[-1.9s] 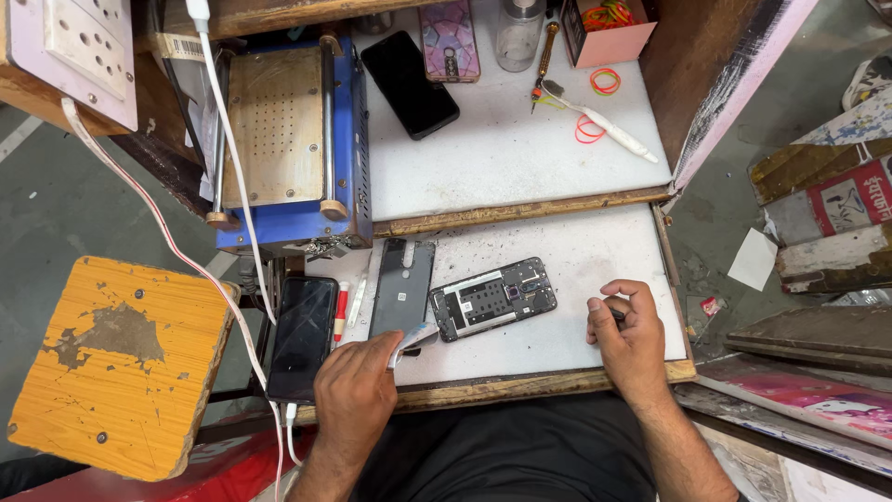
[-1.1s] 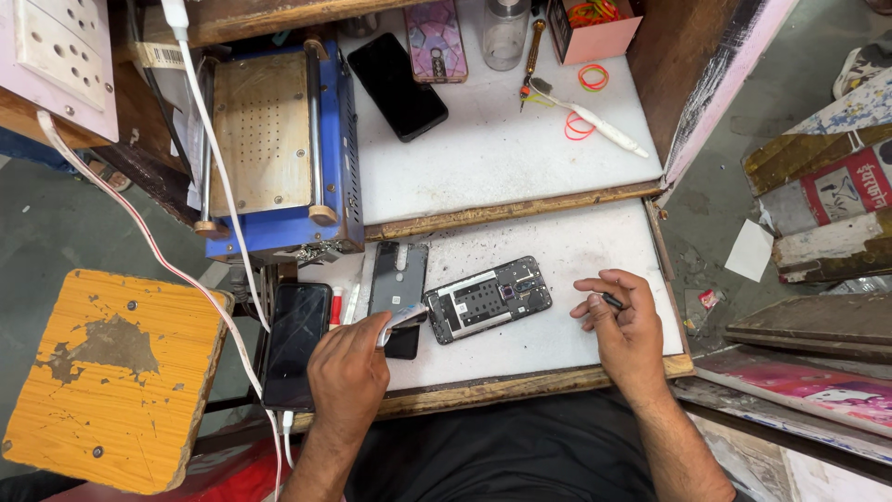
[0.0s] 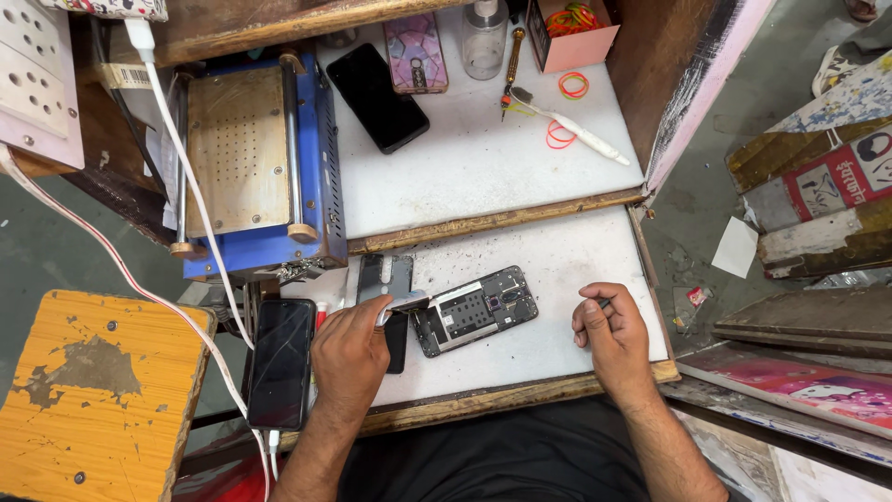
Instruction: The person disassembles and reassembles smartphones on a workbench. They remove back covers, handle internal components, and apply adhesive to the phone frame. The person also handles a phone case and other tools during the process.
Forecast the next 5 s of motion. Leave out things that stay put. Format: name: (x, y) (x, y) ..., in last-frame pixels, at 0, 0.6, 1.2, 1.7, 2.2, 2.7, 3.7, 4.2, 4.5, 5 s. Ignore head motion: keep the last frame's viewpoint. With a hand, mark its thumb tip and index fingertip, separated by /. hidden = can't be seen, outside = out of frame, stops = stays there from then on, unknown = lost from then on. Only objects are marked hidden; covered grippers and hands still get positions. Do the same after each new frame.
adhesive tube: (401, 305) (433, 293) (460, 282) (485, 275) (497, 278) (506, 286) (502, 318) (517, 327) (506, 328) (488, 331)
left hand: (373, 319)/(382, 297) (401, 305)/(414, 281) (425, 290)/(444, 268) (449, 279)/(471, 258) (468, 277)/(486, 263) (471, 294)/(489, 274) (470, 320)/(486, 310) (487, 331)/(500, 317) (474, 330)/(489, 314) (454, 340)/(468, 321)
right hand: (587, 304)/(581, 297) (595, 302)/(588, 293) (599, 300)/(591, 291) (599, 300)/(593, 289) (598, 297)/(591, 287) (603, 296)/(597, 286) (592, 282)/(598, 272) (601, 311)/(606, 301) (597, 302)/(589, 281) (594, 299)/(585, 281)

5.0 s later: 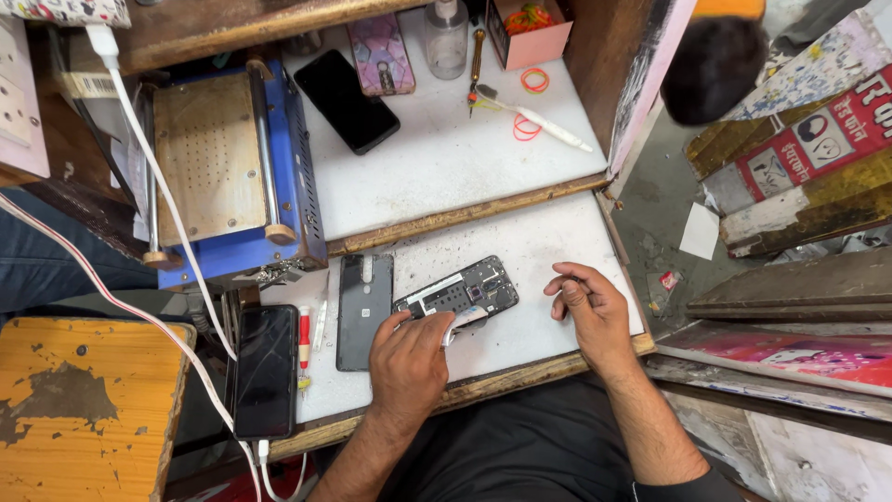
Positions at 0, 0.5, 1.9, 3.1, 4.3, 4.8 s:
adhesive tube: (466, 319) (442, 332) (370, 357) (413, 361) (421, 371) (433, 391)
small black tube cap: hidden hidden hidden (479, 341) (478, 357) (491, 376)
left hand: (434, 332)/(446, 311) (409, 348)/(419, 328) (344, 369)/(346, 351) (390, 360)/(399, 344) (408, 375)/(406, 354) (415, 397)/(415, 378)
right hand: (565, 283)/(555, 267) (559, 285)/(550, 271) (574, 284)/(574, 278) (496, 329)/(481, 332) (490, 357)/(480, 355) (502, 373)/(484, 386)

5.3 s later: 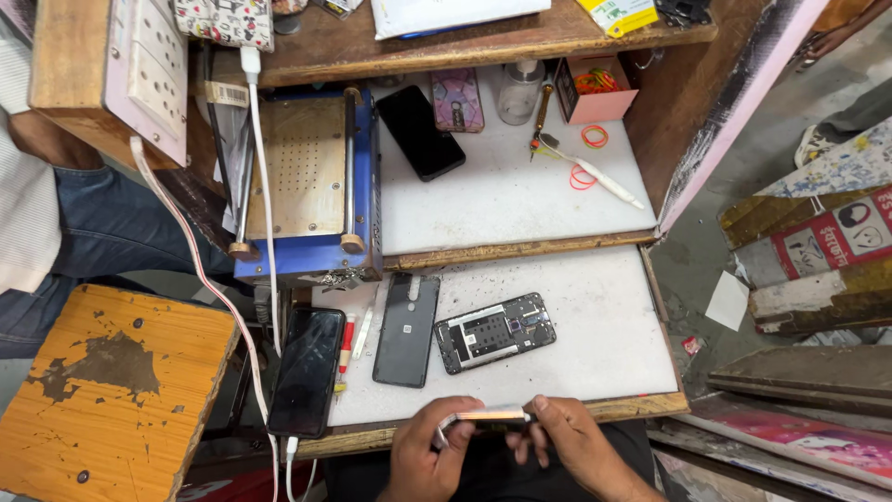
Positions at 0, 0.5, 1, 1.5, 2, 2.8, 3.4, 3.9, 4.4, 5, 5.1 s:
adhesive tube: (485, 418) (474, 421) (456, 405) (468, 404) (451, 400) (571, 245) (591, 182) stops
small black tube cap: hidden hidden hidden hidden (510, 399) (580, 290) (634, 207) stops
phone back cover, purple outside and grey inside: (407, 329) (407, 329) (407, 329) (407, 329) (407, 329) (411, 324) (387, 349) (360, 359) (432, 338) (504, 329) (506, 329)
left hand: (469, 421)/(467, 402) (457, 422)/(454, 403) (441, 408)/(439, 388) (452, 406)/(447, 387) (437, 405)/(432, 382) (417, 358)/(381, 321) (390, 379)/(383, 352) (329, 383)/(370, 347) (436, 388)/(423, 336) (497, 371)/(496, 327) (497, 370)/(496, 327)
right hand: (540, 401)/(514, 422) (527, 403)/(505, 427) (518, 401)/(504, 406) (522, 390)/(502, 421) (520, 399)/(509, 410) (589, 275)/(601, 248) (511, 332)/(489, 308) (483, 379)/(443, 362) (636, 341)/(656, 300) (677, 362)/(668, 342) (674, 364)/(672, 346)

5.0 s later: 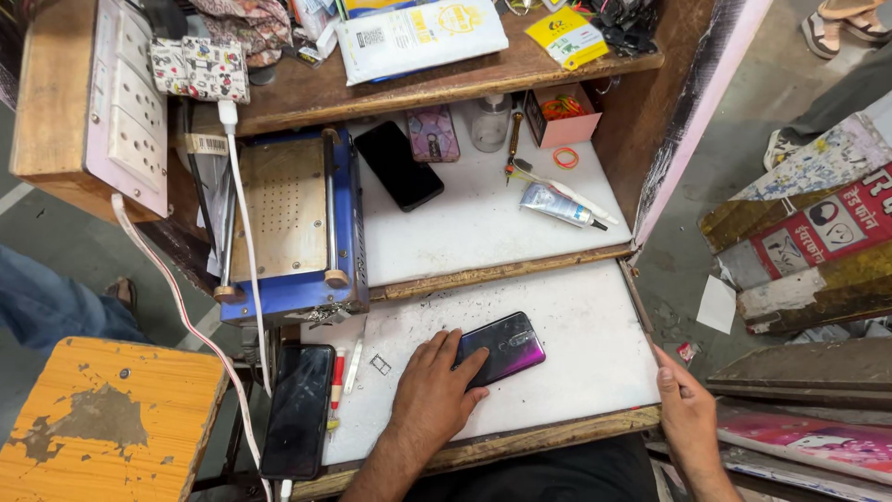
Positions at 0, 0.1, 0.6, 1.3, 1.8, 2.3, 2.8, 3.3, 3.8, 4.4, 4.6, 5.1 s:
smartphone with removable back: (491, 353) (492, 353) (493, 352) (478, 336) (486, 345) (486, 346) (489, 351) (484, 352) (486, 358) (485, 363) (489, 376) (482, 353)
phone back cover, purple outside and grey inside: (492, 351) (493, 351) (494, 350) (478, 334) (486, 343) (484, 346) (488, 351) (484, 351) (487, 356) (485, 360) (489, 369) hidden
left hand: (486, 395)/(482, 351) (487, 394)/(482, 350) (490, 399)/(489, 356) (491, 376)/(493, 348) (492, 406)/(507, 377) (469, 397)/(477, 372) (475, 393)/(462, 361) (477, 394)/(470, 358) (514, 446)/(488, 404) (474, 391)/(452, 348) (472, 394)/(457, 381) (474, 400)/(469, 388)
right hand: (663, 369)/(653, 350) (660, 371)/(656, 353) (550, 358)/(553, 341) (519, 341)/(513, 329) (530, 347)/(527, 331) (531, 358)/(516, 346) (530, 377)/(516, 354) (525, 374)/(518, 357) (506, 370)/(513, 354) (501, 380)/(504, 328) (515, 366)/(520, 337) (520, 353)/(507, 316)

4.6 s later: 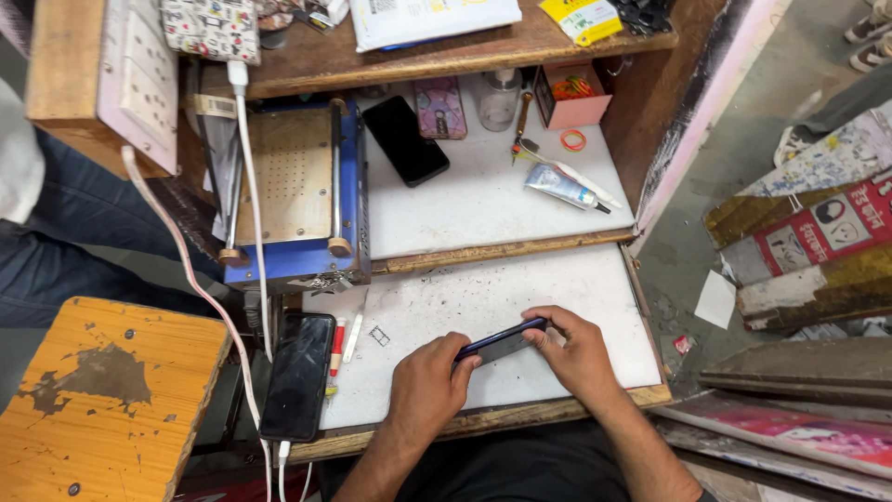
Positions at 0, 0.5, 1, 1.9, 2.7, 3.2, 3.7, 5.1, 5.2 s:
smartphone with removable back: (498, 343) (493, 319) (536, 320) (481, 341) (480, 336) (464, 336) (466, 335) (482, 333) (484, 334)
SIM card tray: (379, 336) (379, 336) (388, 332) hidden hidden (438, 298) (440, 305) hidden hidden
left hand: (479, 359)/(466, 346) (482, 363)/(478, 351) (397, 338)/(377, 318) (468, 335)/(466, 324) (473, 334)/(476, 322) (441, 306)/(436, 289) (441, 316)/(436, 297) (470, 325)/(480, 314) (471, 329)/(482, 316)
right hand: (523, 336)/(530, 309) (529, 322)/(518, 287) (540, 296)/(528, 285) (475, 354)/(484, 342) (475, 355)/(492, 345) (477, 353)/(489, 345) (476, 352)/(488, 344) stops

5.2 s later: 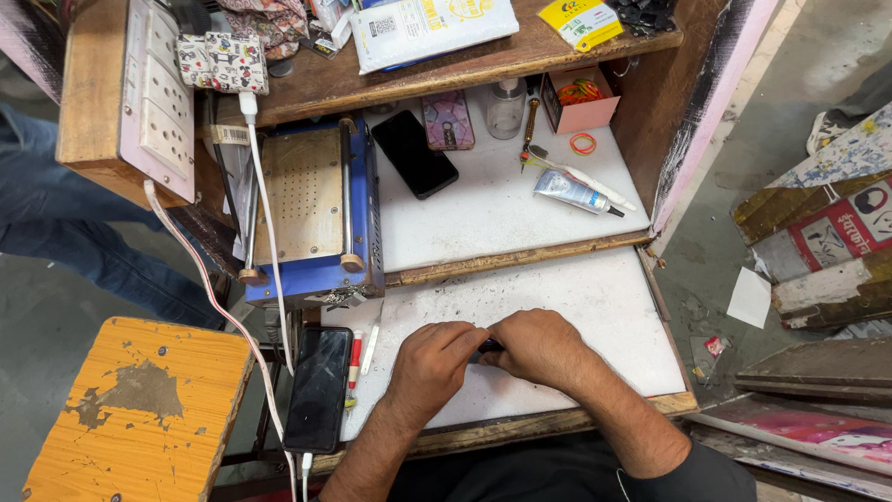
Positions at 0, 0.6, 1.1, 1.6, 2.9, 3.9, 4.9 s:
smartphone with removable back: (489, 347) (488, 348) (513, 360) (506, 370) (488, 327) (515, 368) (502, 364)
phone back cover, purple outside and grey inside: hidden hidden (513, 358) (506, 374) (488, 327) (515, 368) (502, 364)
left hand: (473, 343)/(484, 330) (469, 358)/(476, 339) (503, 377)/(497, 367) (496, 380)/(490, 362) (491, 370)/(493, 354) (480, 372)/(485, 374) (482, 379)/(485, 382)
right hand: (485, 366)/(498, 352) (486, 365)/(493, 355) (543, 375)/(526, 351) (544, 357)/(537, 342) (519, 371)/(521, 327) (525, 326)/(520, 309) (545, 325)/(521, 322)

